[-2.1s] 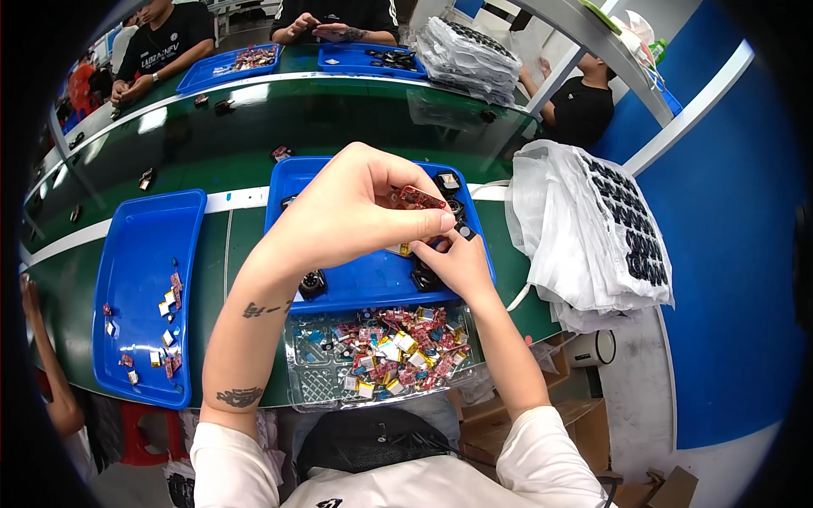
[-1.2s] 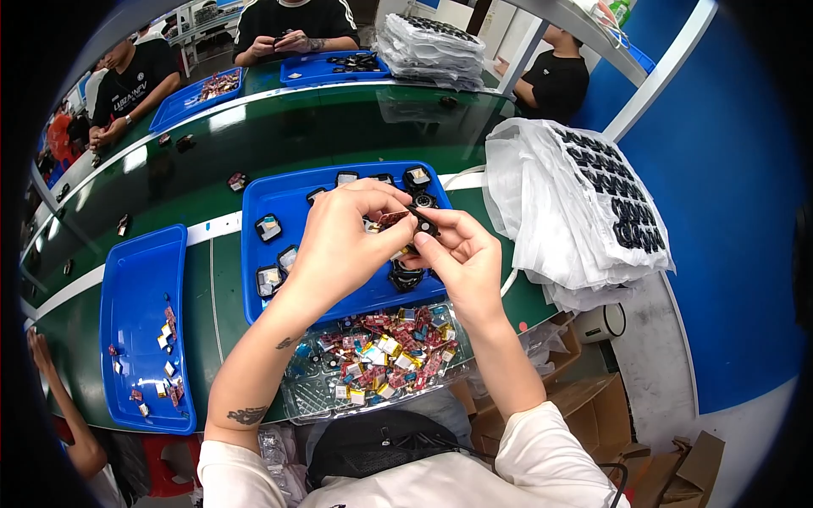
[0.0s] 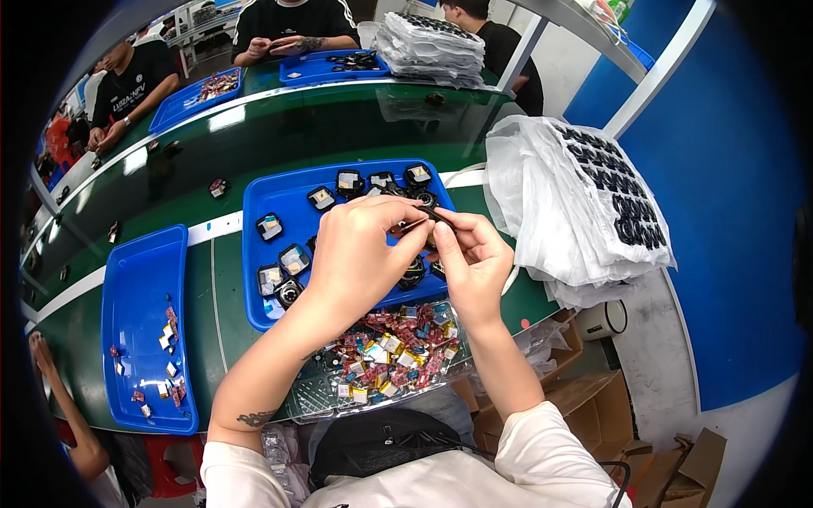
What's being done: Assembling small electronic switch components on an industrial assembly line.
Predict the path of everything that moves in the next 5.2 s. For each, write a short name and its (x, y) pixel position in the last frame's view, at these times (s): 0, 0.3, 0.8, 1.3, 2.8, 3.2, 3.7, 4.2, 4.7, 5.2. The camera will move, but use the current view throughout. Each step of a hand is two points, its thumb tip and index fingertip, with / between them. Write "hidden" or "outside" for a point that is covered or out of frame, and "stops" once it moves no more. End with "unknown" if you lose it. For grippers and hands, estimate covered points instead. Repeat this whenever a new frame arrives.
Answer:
red circuit board with battery: (408, 226) (433, 223) (446, 226) (405, 168) hidden (276, 174) stops
black plastic housing: (433, 218) (444, 221) (455, 228) (404, 175) hidden (282, 177) stops
red circuit board with battery: hidden hidden hidden hidden hidden (404, 290) (418, 275) (425, 268) (436, 254) (405, 224)
left hand: (423, 226)/(417, 214) (426, 233)/(420, 219) (428, 232)/(420, 219) (370, 162)/(359, 172) (355, 138)/(330, 185) (387, 276)/(382, 264) (396, 289)/(391, 276) (399, 271)/(391, 260) (417, 268)/(398, 252) (405, 235)/(388, 231)
right hand: (436, 228)/(435, 212) (447, 223)/(452, 211) (452, 236)/(459, 219) (414, 159)/(416, 156) (358, 365)/(359, 354) (423, 275)/(427, 270) (440, 253)/(442, 252) (435, 268)/(452, 246) (440, 261)/(476, 227) (388, 305)/(400, 245)

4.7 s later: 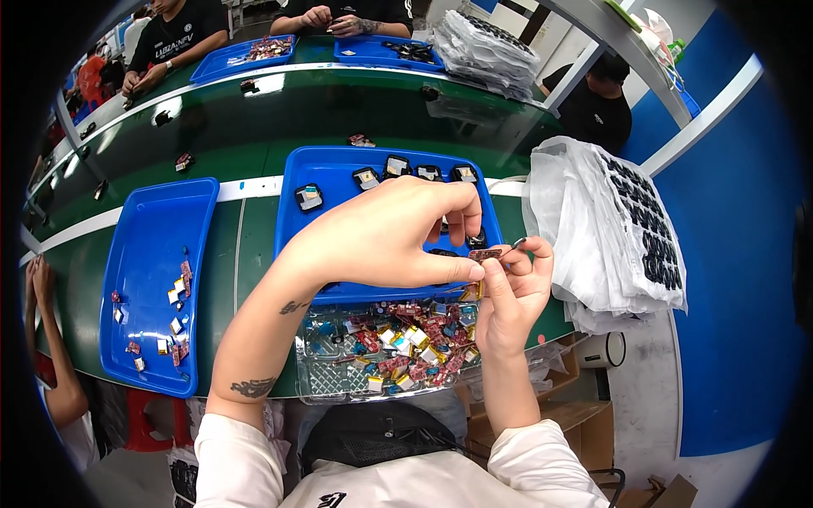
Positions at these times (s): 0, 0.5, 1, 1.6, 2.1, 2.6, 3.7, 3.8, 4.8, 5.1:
red circuit board with battery: (486, 255) (468, 221) (457, 246) (450, 220) (443, 207) (447, 197) (471, 216) (474, 217) (518, 226) (501, 197)
black plastic housing: hidden hidden hidden (477, 268) (470, 267) (474, 233) (503, 214) (506, 214) (525, 221) (505, 197)
left hand: (470, 266)/(453, 246) (464, 232)/(447, 224) (461, 255)/(465, 237) (475, 238)/(463, 233) (465, 220)/(461, 213) (472, 202)/(468, 207) (479, 215)/(477, 207) (480, 217)/(479, 207) (494, 224)/(480, 223) (479, 204)/(455, 205)
right hand: (487, 263)/(525, 237) (427, 297)/(449, 240) (494, 253)/(489, 234) (492, 248)/(492, 239) (444, 265)/(449, 243) (478, 229)/(484, 220) (496, 223)/(502, 201) (498, 222)/(504, 202) (515, 227)/(535, 223) (491, 199)/(503, 177)

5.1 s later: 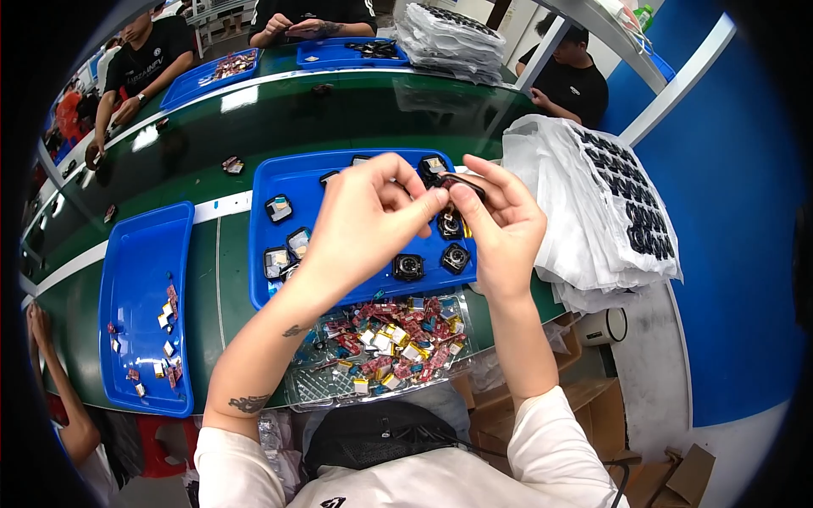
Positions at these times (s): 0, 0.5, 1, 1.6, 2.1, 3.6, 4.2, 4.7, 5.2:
red circuit board with battery: (455, 185) (401, 142) (377, 143) (313, 150) stops
black plastic housing: (464, 185) (409, 145) (385, 146) (317, 152) stops
red circuit board with battery: hidden hidden hidden (431, 282) (440, 257) (420, 231) (405, 207) stops
black plastic housing: (408, 267) (408, 267) (408, 267) (408, 267) (408, 267) (408, 267) (408, 267) (416, 263) (437, 231)
left hand: (441, 195)/(417, 200) (281, 61)/(278, 128) (344, 86)/(344, 97) (426, 277)/(408, 270) (419, 247)/(409, 246) (452, 256)/(446, 255) (447, 232)/(438, 231) (450, 220)/(442, 223) (427, 212)/(416, 216)
right hand: (455, 188)/(466, 164) (408, 139)/(411, 139) (374, 299)/(365, 284) (425, 290)/(423, 279) (439, 265)/(442, 251) (481, 254)/(463, 249) (401, 310)/(382, 274) (409, 275)/(423, 261) (427, 230)/(435, 198)

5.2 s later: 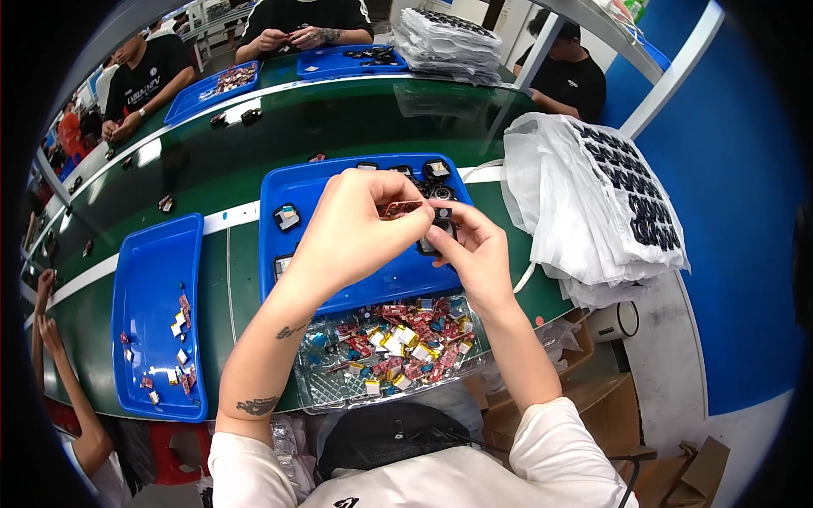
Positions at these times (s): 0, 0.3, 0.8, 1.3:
red circuit board with battery: (400, 210) (410, 226) (408, 224) (416, 221)
right hand: (428, 231)/(434, 200) (429, 232)/(423, 204) (429, 235)/(422, 205) (454, 219)/(446, 196)

